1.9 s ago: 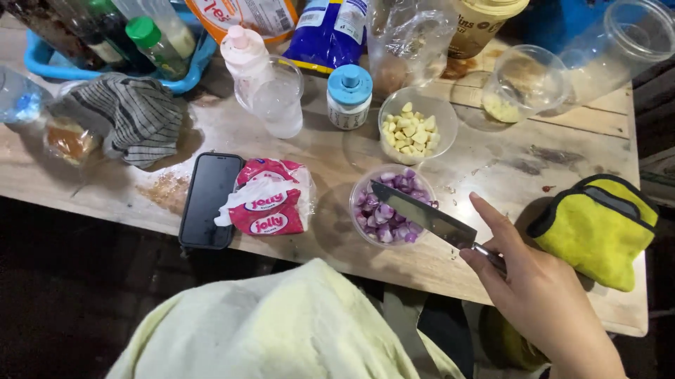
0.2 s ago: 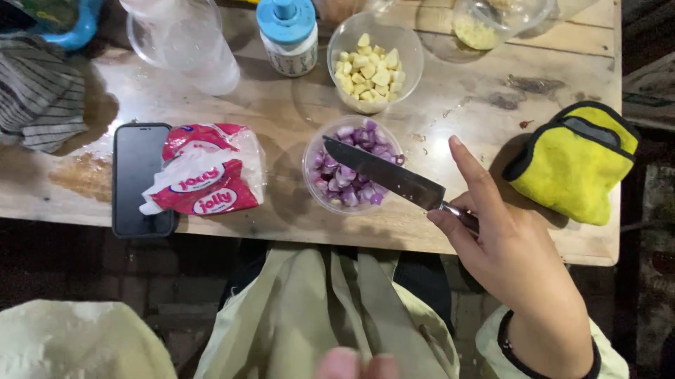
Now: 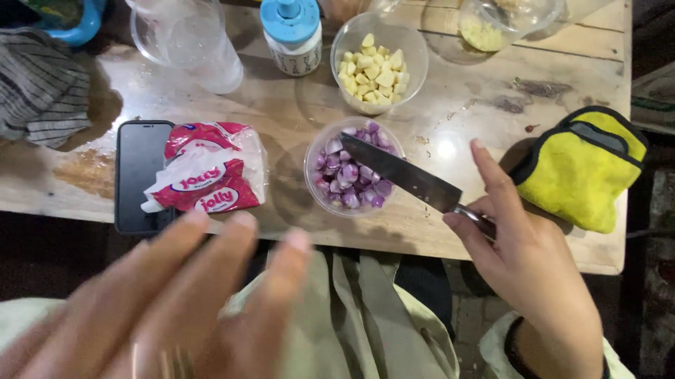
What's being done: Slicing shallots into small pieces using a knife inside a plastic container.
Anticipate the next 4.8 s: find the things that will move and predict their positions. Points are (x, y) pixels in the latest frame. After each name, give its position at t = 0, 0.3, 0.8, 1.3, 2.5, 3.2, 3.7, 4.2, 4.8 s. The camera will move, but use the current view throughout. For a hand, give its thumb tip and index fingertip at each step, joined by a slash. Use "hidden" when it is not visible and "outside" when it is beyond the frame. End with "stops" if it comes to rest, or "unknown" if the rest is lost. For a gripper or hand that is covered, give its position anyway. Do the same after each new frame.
kitchen knife: (427, 188) (451, 189) (425, 153) (381, 123) (409, 129) (439, 162) (394, 160) (420, 166) (417, 175)
clear plastic container of shallots: (354, 168) (354, 168) (353, 176) stops
left hand: (229, 356)/(234, 222) (330, 289)/(280, 186) (363, 237)/(280, 160) (361, 223)/(284, 158) (358, 221)/(291, 162) (357, 218)/(290, 166) (360, 221)/(293, 172) (362, 221)/(294, 174) (360, 220)/(291, 167)
right hand: (451, 224)/(477, 147) (484, 223)/(498, 148) (466, 156)/(427, 114) (459, 108)/(370, 75) (476, 93)/(342, 99) (483, 136)/(365, 126) (487, 166)/(388, 105) (446, 175)/(409, 98) (473, 164)/(364, 126)

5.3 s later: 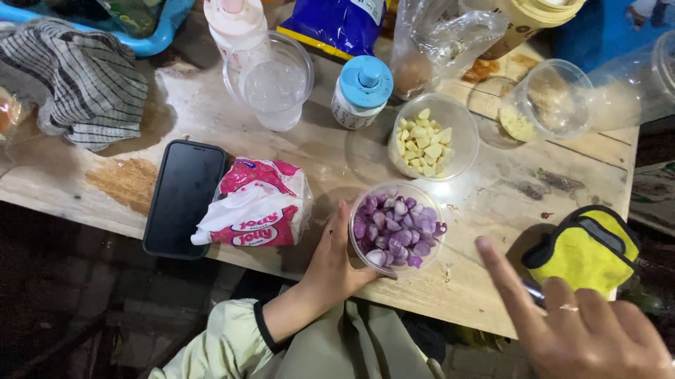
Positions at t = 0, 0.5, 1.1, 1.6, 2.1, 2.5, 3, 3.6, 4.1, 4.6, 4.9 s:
kitchen knife: (533, 292) (518, 273) (473, 245) (492, 260) (469, 234) (493, 239) (441, 219) (485, 233) (491, 232) (500, 231) (493, 236)
clear plastic container of shallots: (397, 228) (405, 238) (412, 239) (403, 232) (409, 239) (407, 234) (404, 233) (409, 240) (410, 235) (409, 236) (420, 242)
left hand: (389, 268)/(341, 209) (393, 274)/(354, 224) (403, 279)/(363, 226) (396, 274)/(353, 216) (399, 278)/(359, 225) (395, 272)/(358, 217) (388, 271)/(354, 216) (393, 278)/(361, 220) (395, 276)/(360, 215) (390, 276)/(359, 215) (401, 309)/(359, 213)
right hand: (574, 272)/(480, 232) (534, 308)/(557, 241) (530, 280)/(491, 209) (505, 284)/(507, 215) (496, 253)/(475, 188) (504, 257)/(500, 181) (515, 247)/(450, 192) (495, 241)/(487, 179) (503, 246)/(497, 172) (514, 250)/(515, 164) (511, 255)/(513, 170)

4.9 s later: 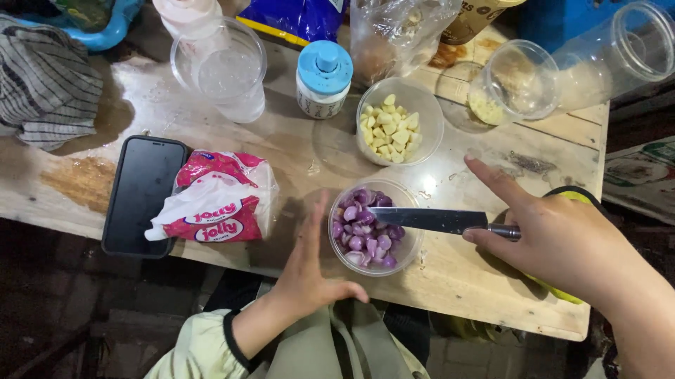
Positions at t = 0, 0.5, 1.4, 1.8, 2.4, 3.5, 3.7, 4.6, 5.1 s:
kitchen knife: (454, 221) (451, 226) (374, 253) (366, 249) (358, 242) (361, 245) (360, 242) (371, 221) (379, 218)
peeled purple shallot: hidden hidden (381, 254) (378, 253) (367, 249) (370, 246) (373, 250) (380, 249) (381, 247)
left hand: (367, 302)/(317, 205) (369, 229)/(356, 222) (376, 265)/(373, 248) (373, 261)/(365, 254) (355, 256)/(351, 248) (361, 248)/(358, 240) (363, 253)/(358, 249) (369, 259)/(367, 246) (381, 261)/(378, 232)
right hand: (471, 240)/(471, 153) (464, 243)/(469, 165) (397, 303)/(387, 244) (387, 297)/(383, 247) (375, 281)/(372, 250) (383, 289)/(377, 236) (381, 285)/(377, 241) (388, 259)/(376, 241) (393, 257)/(382, 251)

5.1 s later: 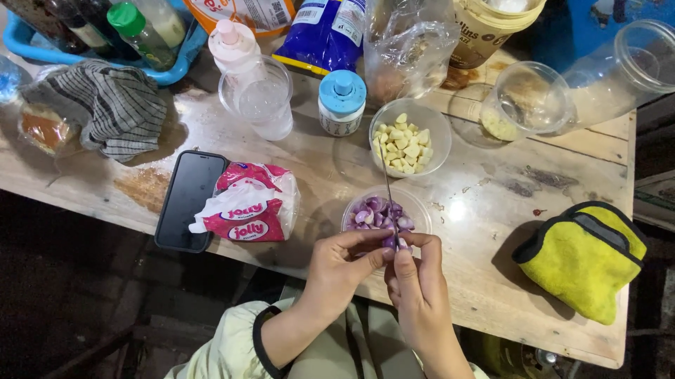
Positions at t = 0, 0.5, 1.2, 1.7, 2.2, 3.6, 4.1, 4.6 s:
kitchen knife: (393, 216) (398, 219) (368, 239) (364, 237) (367, 230) (400, 206) (436, 230) (475, 261)
peeled purple shallot: (394, 242) (363, 228) (376, 235) (375, 239) (378, 244) (359, 214) hidden hidden
left hand: (393, 254)/(392, 229) (365, 238)/(365, 217) (373, 243)/(368, 227) (370, 243)/(361, 245) (371, 249)/(367, 247) (358, 226)/(360, 206) (366, 250)/(346, 174) (390, 283)/(341, 203)
right hand: (405, 251)/(396, 248) (408, 238)/(422, 203) (384, 275)/(382, 227) (381, 273)/(377, 235) (380, 265)/(378, 242) (407, 237)/(413, 204) (451, 262)/(474, 208) (511, 295)/(501, 229)

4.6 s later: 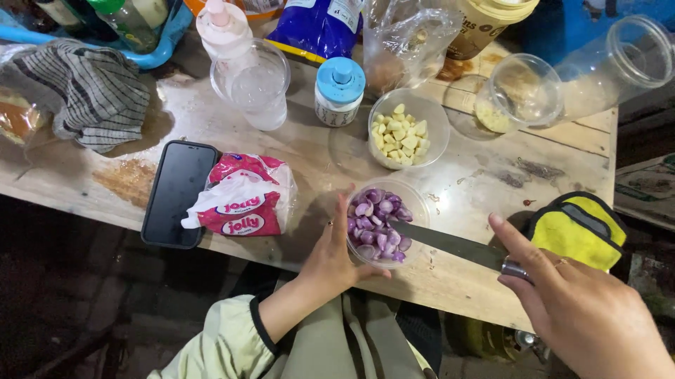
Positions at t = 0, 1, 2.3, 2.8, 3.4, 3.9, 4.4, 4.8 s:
kitchen knife: (472, 252) (419, 261) (465, 264) (470, 284) (432, 266) (445, 256) (449, 252) (422, 244)
clear plastic container of shallots: (385, 223) (381, 229) (377, 230) (379, 235) (373, 223) (371, 219) (375, 222) (378, 224)
left hand: (387, 276)/(339, 196) (363, 278)/(347, 166) (364, 270)/(337, 177) (358, 272)/(348, 188) (360, 272)/(339, 185) (358, 265)/(334, 181) (362, 267)/(341, 185) (365, 269)/(349, 192)
right hand: (507, 284)/(499, 220) (444, 283)/(446, 206) (491, 294)/(521, 222) (507, 326)/(484, 251) (497, 288)/(440, 237) (479, 280)/(453, 228) (465, 308)/(456, 226) (486, 274)/(423, 217)

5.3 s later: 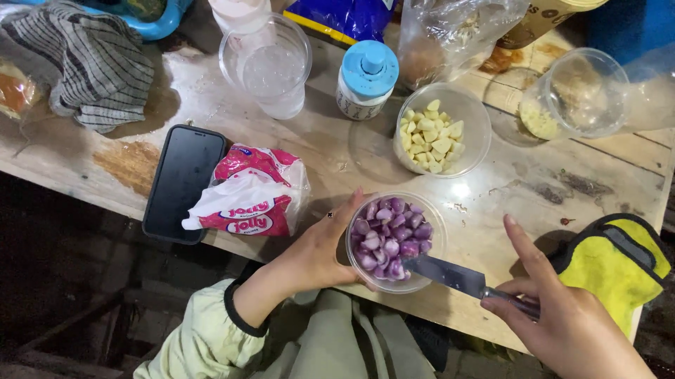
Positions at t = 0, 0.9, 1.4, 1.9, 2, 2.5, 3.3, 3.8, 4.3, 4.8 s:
kitchen knife: (462, 279) (462, 281) (491, 291) (459, 289) (465, 288) (412, 297) (372, 242) (372, 228) (415, 226) (414, 234)
peeled purple shallot: hidden hidden (370, 268) (386, 260) (389, 258) (394, 263) (384, 256) (382, 253) (413, 267) (402, 262)
left hand: (368, 284)/(359, 191) (391, 247)/(400, 237) (375, 287)/(368, 253) (406, 279)/(406, 271) (394, 262)/(390, 252) (392, 277)/(389, 247) (374, 268)/(365, 255) (373, 262)/(366, 244) (401, 285)/(407, 277) (405, 278)/(399, 254)
right hand: (491, 310)/(511, 214) (489, 313)/(525, 229) (506, 329)/(569, 276) (478, 323)/(522, 279) (483, 329)/(535, 279) (421, 327)/(416, 265) (394, 300)/(393, 253) (389, 281)/(389, 242) (423, 285)/(405, 259) (424, 290)/(408, 263)

